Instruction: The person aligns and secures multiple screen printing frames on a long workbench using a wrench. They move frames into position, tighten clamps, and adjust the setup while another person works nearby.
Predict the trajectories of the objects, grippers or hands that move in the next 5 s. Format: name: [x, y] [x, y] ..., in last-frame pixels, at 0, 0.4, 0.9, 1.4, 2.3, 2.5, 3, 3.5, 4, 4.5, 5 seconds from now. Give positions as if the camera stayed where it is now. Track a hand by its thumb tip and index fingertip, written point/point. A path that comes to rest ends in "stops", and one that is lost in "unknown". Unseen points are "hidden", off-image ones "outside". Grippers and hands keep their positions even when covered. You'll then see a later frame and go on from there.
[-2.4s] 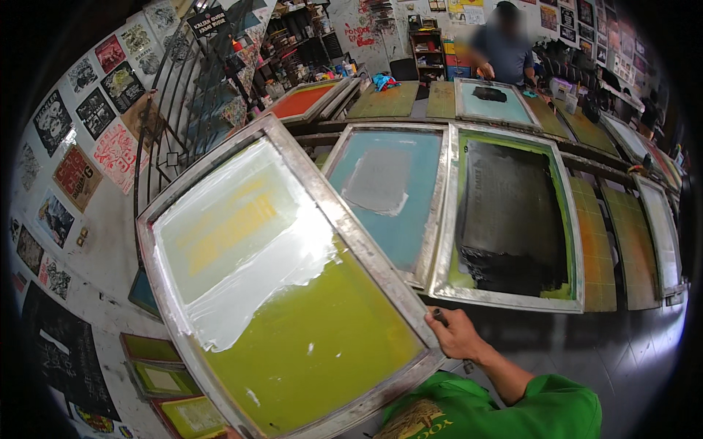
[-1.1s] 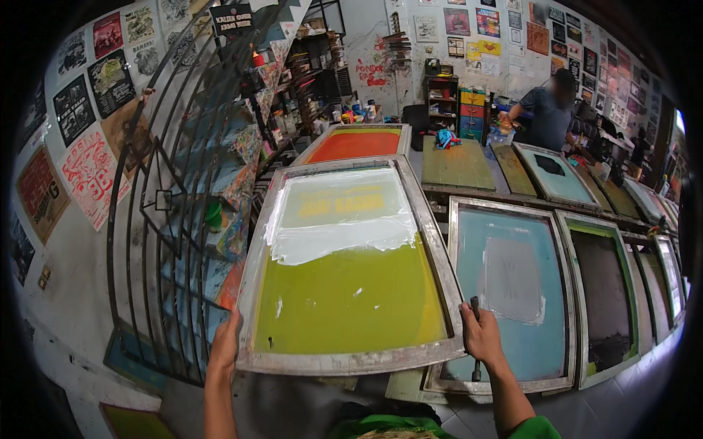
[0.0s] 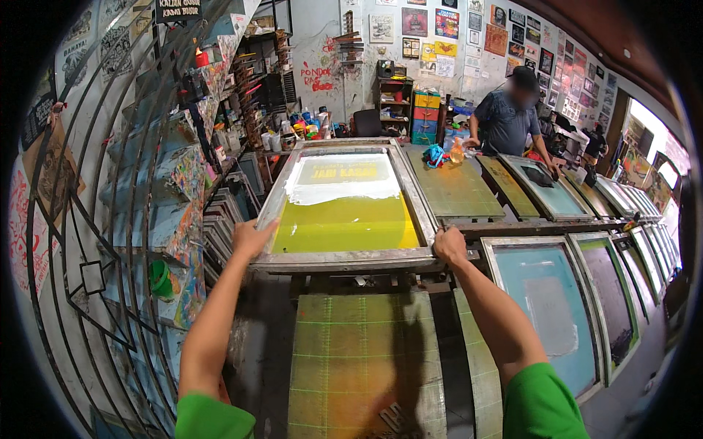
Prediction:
green screen frame with white ink: [344, 202] [347, 202] [351, 188] [354, 179] [357, 172] stops
dark three-way socket wrench: [445, 235] [451, 234] [463, 272] [480, 298] [501, 345] [512, 388] outside hidden hidden hidden hidden
left hand: [281, 228]/[264, 227] [336, 277]/[334, 251] [331, 247]/[346, 222] [342, 236]/[354, 202] [355, 242]/[355, 208] [384, 300]/[376, 273] outside/[498, 425] outside unknown
right hand: [439, 227]/[445, 234] [445, 224]/[449, 230] [457, 249]/[461, 250] [474, 270]/[474, 267] [496, 316]/[492, 313] [509, 367]/[491, 370] outside unknown

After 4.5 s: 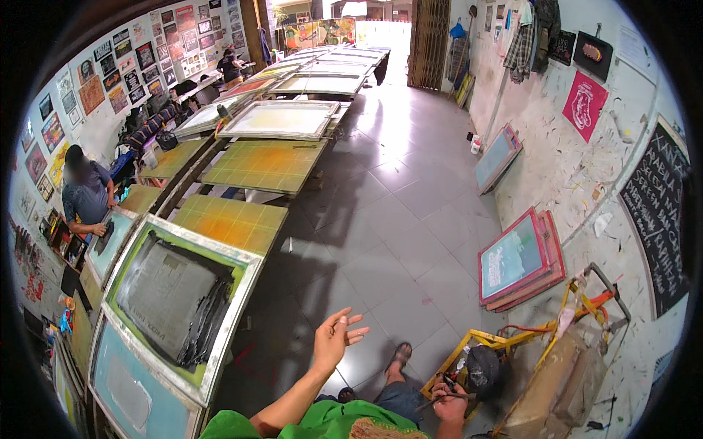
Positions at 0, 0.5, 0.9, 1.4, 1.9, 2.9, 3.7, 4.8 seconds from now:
dark three-way socket wrench: [450, 393] [490, 280] [465, 230] [437, 157] [387, 119] [339, 104] [329, 112] [332, 112]
left hand: [345, 316]/[350, 309] [324, 190]/[349, 187] [310, 204]/[316, 205] [318, 145]/[319, 148] [318, 132]/[313, 133] [329, 127]/[307, 129] stops
right hand: [456, 384]/[445, 377] [503, 271]/[488, 267] [474, 219]/[461, 220] [434, 145]/[436, 151] [383, 118]/[383, 122] [338, 106]/[344, 108] [334, 112]/[339, 112] [335, 113]/[341, 114]

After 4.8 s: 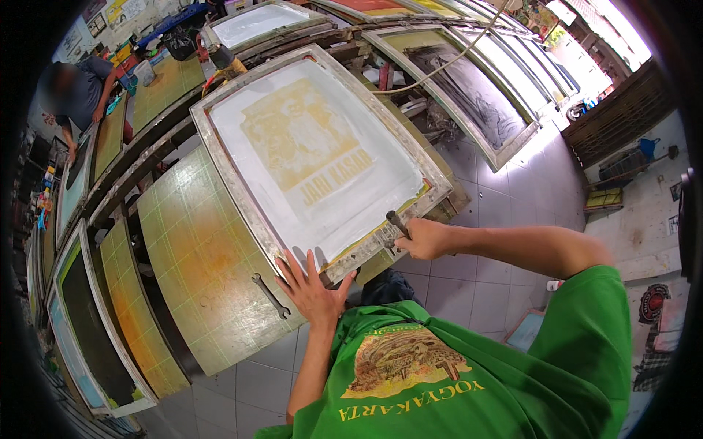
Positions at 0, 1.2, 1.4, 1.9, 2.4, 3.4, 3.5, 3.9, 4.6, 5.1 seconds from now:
dark three-way socket wrench: [401, 228] [409, 240] [408, 242] [409, 235] [404, 236] [405, 239] [407, 236] [406, 238] [410, 234] [407, 231]
left hand: [352, 273]/[310, 253] [384, 251]/[381, 242] [387, 249]/[384, 242] [394, 245]/[385, 235] stops
right hand: [397, 245]/[412, 247] [393, 237]/[404, 237] [397, 236]/[403, 236] [398, 232]/[406, 230] [399, 232]/[408, 232] [399, 233]/[405, 229] [400, 234]/[406, 229] [399, 234]/[405, 229] [402, 229]/[406, 225] [403, 226]/[407, 222]

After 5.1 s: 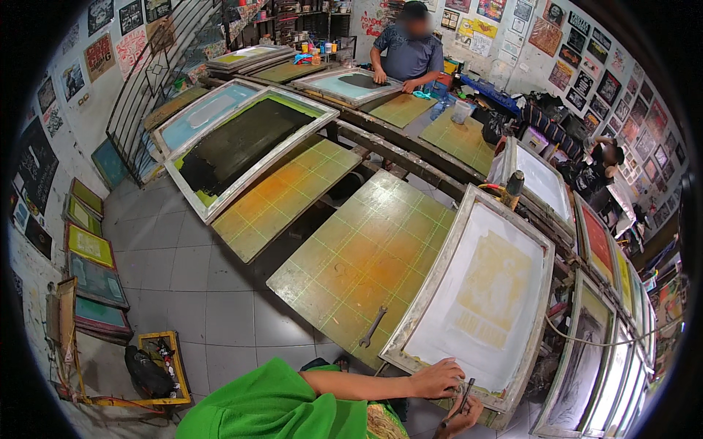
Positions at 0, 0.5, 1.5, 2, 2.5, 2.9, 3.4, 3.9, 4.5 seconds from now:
dark three-way socket wrench: [461, 402] [462, 402] [461, 403] [460, 404] [458, 410] [459, 411] [431, 390] [460, 436] [460, 427]
left hand: [451, 397]/[453, 389] [450, 396]/[456, 386] [450, 399]/[453, 391] [449, 399]/[454, 392] [452, 396]/[452, 390] [457, 392]/[458, 386] [420, 363]/[425, 369] [337, 284]/[339, 280] [347, 287]/[345, 280]
right hand: [464, 397]/[469, 398] [462, 399]/[469, 399] [462, 398]/[467, 400] [461, 399]/[466, 402] [462, 404]/[465, 407] [462, 406]/[465, 409] [434, 379]/[439, 380] [467, 418]/[461, 420] [470, 408]/[462, 415]

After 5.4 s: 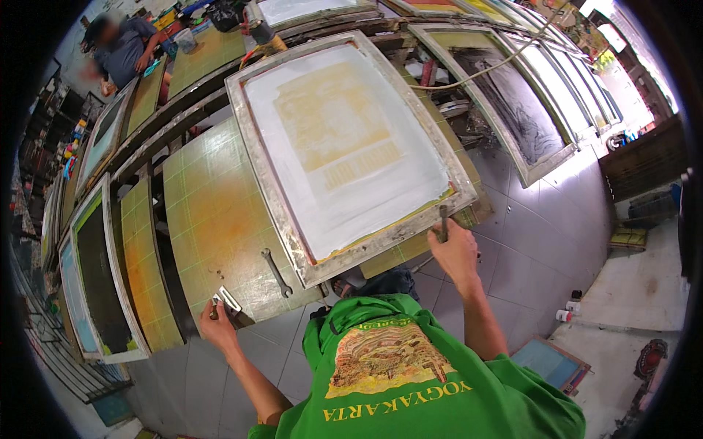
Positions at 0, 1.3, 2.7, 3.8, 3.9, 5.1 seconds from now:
dark three-way socket wrench: [443, 233] [494, 212] [420, 237] [490, 203] [492, 203] [315, 307]
left hand: [215, 302]/[209, 300] [332, 252]/[326, 246] [254, 281]/[248, 279] [337, 274]/[319, 261] [337, 275]/[320, 262] [234, 282]/[224, 280]
right hand: [431, 233]/[440, 228] [477, 194]/[486, 194] [408, 243]/[417, 239] [483, 191]/[488, 197] [485, 191]/[488, 198] [313, 306]/[307, 306]

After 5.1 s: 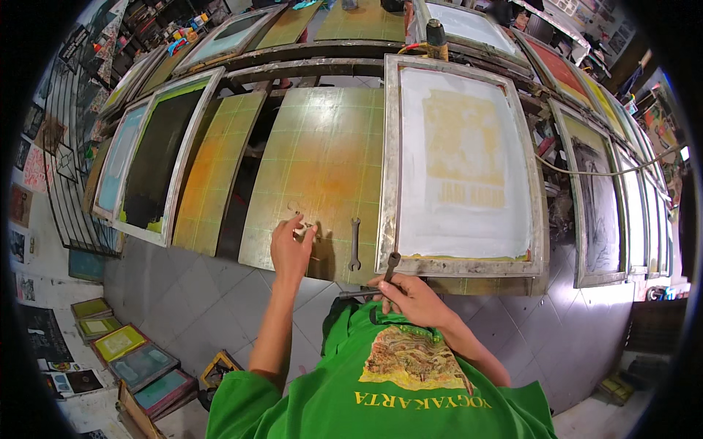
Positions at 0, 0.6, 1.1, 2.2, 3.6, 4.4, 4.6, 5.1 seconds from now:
dark three-way socket wrench: [381, 288] [312, 282] [285, 281] [361, 235] [472, 341] [507, 323] [507, 319] [503, 318]
open-end steel wrench: [355, 244] [355, 244] [354, 229] hidden [536, 289] [532, 285] [533, 284] hidden
white screen frame with yellow design: [461, 165] [461, 165] [461, 165] [468, 161] [447, 171] stops
left hand: [312, 225]/[303, 218] [295, 295]/[326, 261] [263, 274]/[289, 275] [369, 234]/[366, 232] [485, 336]/[473, 344] [513, 319]/[506, 328] [513, 316]/[505, 324] [510, 313]/[498, 321]
right hand: [382, 286]/[372, 283] [336, 300]/[316, 280] [349, 244]/[349, 247] [542, 226]/[537, 234] [538, 296]/[541, 294] [532, 290]/[536, 286] [532, 288]/[536, 282] [512, 279]/[509, 273]

